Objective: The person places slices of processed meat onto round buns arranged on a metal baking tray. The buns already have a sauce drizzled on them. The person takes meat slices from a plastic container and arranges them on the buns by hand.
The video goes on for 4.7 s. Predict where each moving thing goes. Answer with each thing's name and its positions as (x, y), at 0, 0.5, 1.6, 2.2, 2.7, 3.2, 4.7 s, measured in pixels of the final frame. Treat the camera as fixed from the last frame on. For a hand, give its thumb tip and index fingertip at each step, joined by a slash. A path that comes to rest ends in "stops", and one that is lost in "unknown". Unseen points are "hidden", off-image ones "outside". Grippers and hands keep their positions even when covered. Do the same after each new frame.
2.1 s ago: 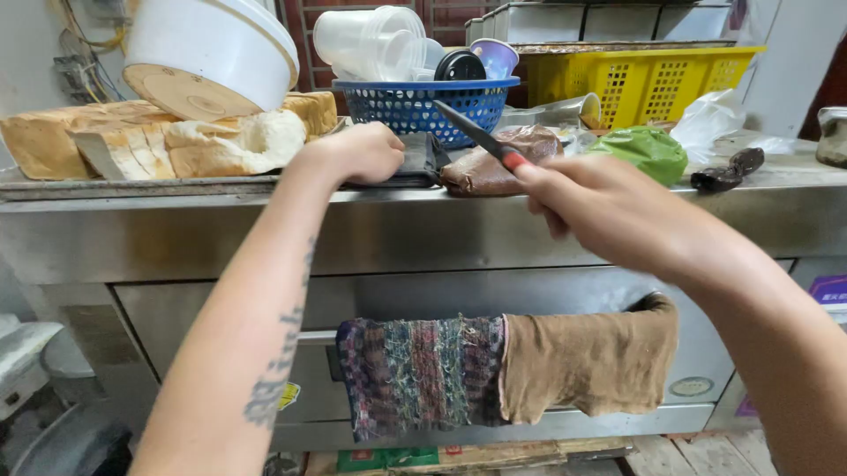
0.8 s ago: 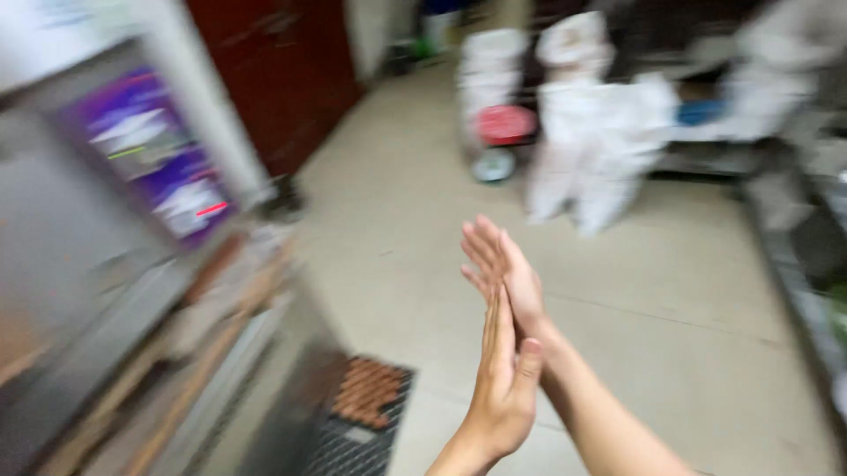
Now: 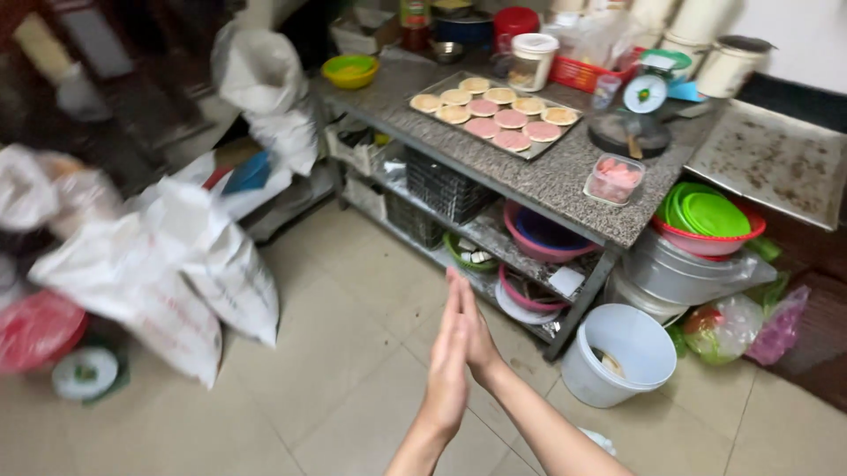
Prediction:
handful of pink meat slices: hidden hidden hidden (623, 191) (585, 149) (515, 116) (473, 127)
left hand: (462, 321)/(457, 281) (509, 229)/(515, 211) (586, 135)/(593, 144) (593, 137)/(599, 145) (573, 124)/(580, 123) (511, 112)/(516, 107) (457, 122)/(454, 122)
right hand: (466, 284)/(449, 269) (554, 203)/(532, 202) (613, 212)/(626, 217) (615, 186)/(623, 192) (588, 147)/(581, 148) (513, 116)/(509, 124) (474, 122)/(473, 127)

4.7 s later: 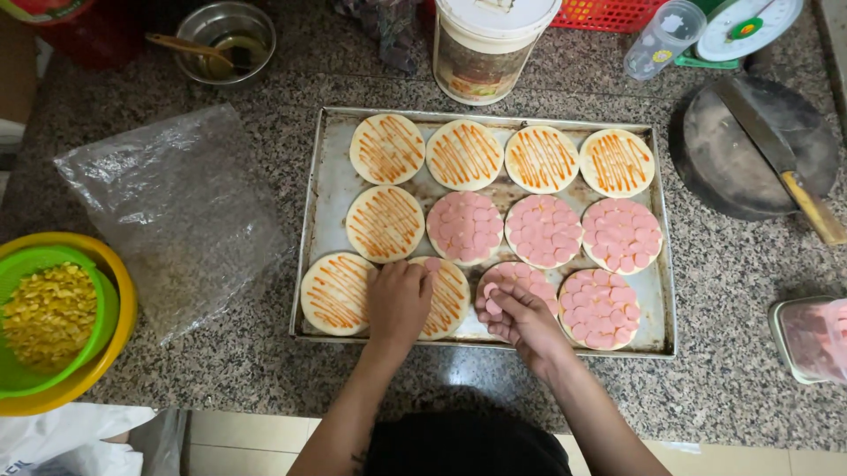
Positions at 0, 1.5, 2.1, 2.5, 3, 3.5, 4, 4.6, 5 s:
handful of pink meat slices: (494, 300) (474, 311) (472, 310) (468, 317) (472, 308) (477, 309) (473, 308) (474, 311) (464, 313)
left hand: (433, 279)/(423, 280) (433, 293)/(423, 299) (443, 293)/(432, 299) (460, 319)/(456, 313) (440, 311)/(437, 308) (432, 306)/(424, 317) (445, 310)/(437, 311) (421, 311)/(414, 313) (461, 331)/(451, 326)
right hand: (491, 290)/(485, 288) (471, 309)/(467, 293) (479, 299)/(466, 291) (464, 305)/(456, 293) (470, 303)/(463, 293) (472, 308)/(469, 297) (467, 310)/(464, 300) (473, 305)/(464, 296) (471, 301)/(455, 301)

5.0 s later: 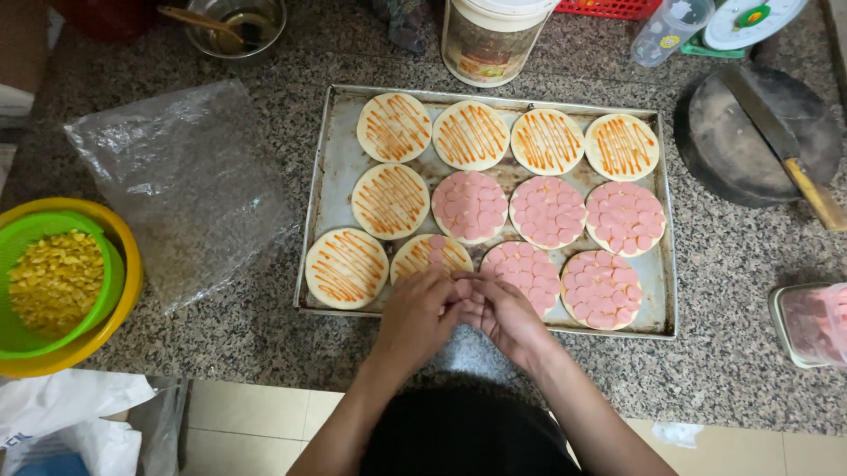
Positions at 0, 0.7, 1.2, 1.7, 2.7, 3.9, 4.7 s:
handful of pink meat slices: (466, 291) (478, 292) (484, 293) (480, 294) (466, 293) (463, 289) (472, 266)
left hand: (462, 307)/(453, 302) (419, 289)/(413, 293) (436, 306)/(425, 308) (434, 305)/(419, 312) (468, 311)/(460, 304) (438, 283)/(434, 280) (425, 247)/(416, 250)
right hand: (472, 280)/(456, 281) (483, 281)/(468, 273) (484, 279)/(474, 273) (480, 278)/(470, 273) (470, 278)/(461, 270) (470, 277)/(458, 277) (471, 265)/(467, 260)

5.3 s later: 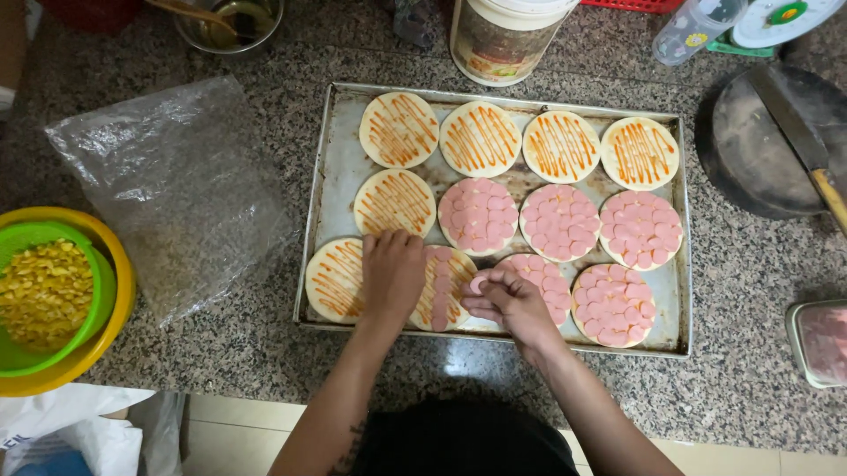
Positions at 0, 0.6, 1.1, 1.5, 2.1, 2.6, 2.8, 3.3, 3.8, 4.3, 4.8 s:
handful of pink meat slices: (479, 283) (458, 294) hidden hidden hidden hidden hidden hidden hidden hidden hidden
handful of pink meat slices: hidden hidden hidden hidden hidden hidden hidden hidden outside (773, 328) (626, 318)
left hand: (435, 249)/(418, 252) (460, 284)/(451, 284) (427, 264)/(419, 268) (413, 263)/(404, 267) (407, 265)/(395, 271) (528, 291)/(526, 290) (647, 325)/(651, 313) (811, 373)/(801, 353) (816, 366)/(809, 349) (840, 357)/(841, 339) (639, 327)/(643, 313)
right hand: (478, 285)/(472, 278) (460, 288)/(451, 276) (466, 287)/(455, 281) (472, 285)/(461, 282) (476, 284)/(466, 279) (606, 297)/(595, 292) (735, 331)/(718, 320) outside outside (785, 319)/(756, 304) (624, 303)/(593, 302)

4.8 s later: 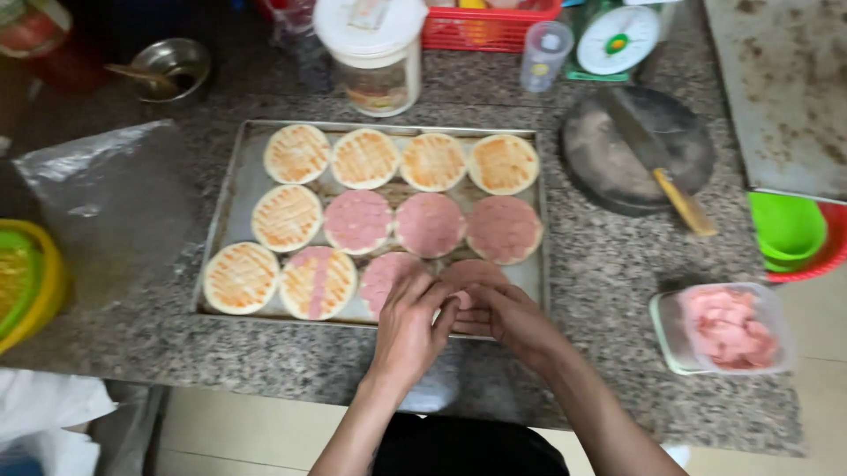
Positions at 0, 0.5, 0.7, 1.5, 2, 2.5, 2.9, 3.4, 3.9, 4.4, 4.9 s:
handful of pink meat slices: (462, 300) (331, 291) (311, 290) (344, 288) (349, 291) (346, 291) (317, 303) (331, 300) stops
left hand: (458, 303)/(458, 290) (317, 271)/(321, 281) (293, 272)/(294, 283) (273, 272)/(276, 276) (293, 274)/(289, 279) (289, 269)/(281, 278) (297, 295)/(296, 297) (284, 287)/(287, 279) (284, 283)/(288, 278) (279, 281)/(291, 280) (268, 284)/(273, 287)
right hand: (468, 289)/(452, 294) (341, 281)/(340, 280) (312, 289)/(316, 280) (342, 284)/(346, 282) (348, 287)/(350, 284) (342, 287)/(345, 284) (319, 299)/(320, 297) (329, 297)/(328, 294) (331, 299)/(330, 295) (327, 297)/(323, 297) (324, 298)/(322, 296)

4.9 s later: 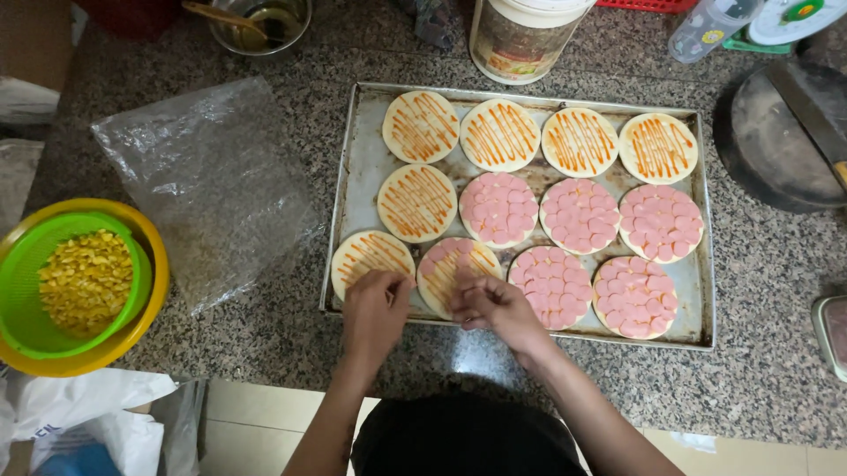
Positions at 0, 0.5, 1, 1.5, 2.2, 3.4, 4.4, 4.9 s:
left hand: (407, 278)/(406, 281) (424, 276)/(415, 288) (429, 274)/(415, 286) (451, 292)/(452, 286) (458, 301)/(454, 298) (434, 293)/(422, 297) (460, 305)/(456, 295) (469, 311)/(464, 306)

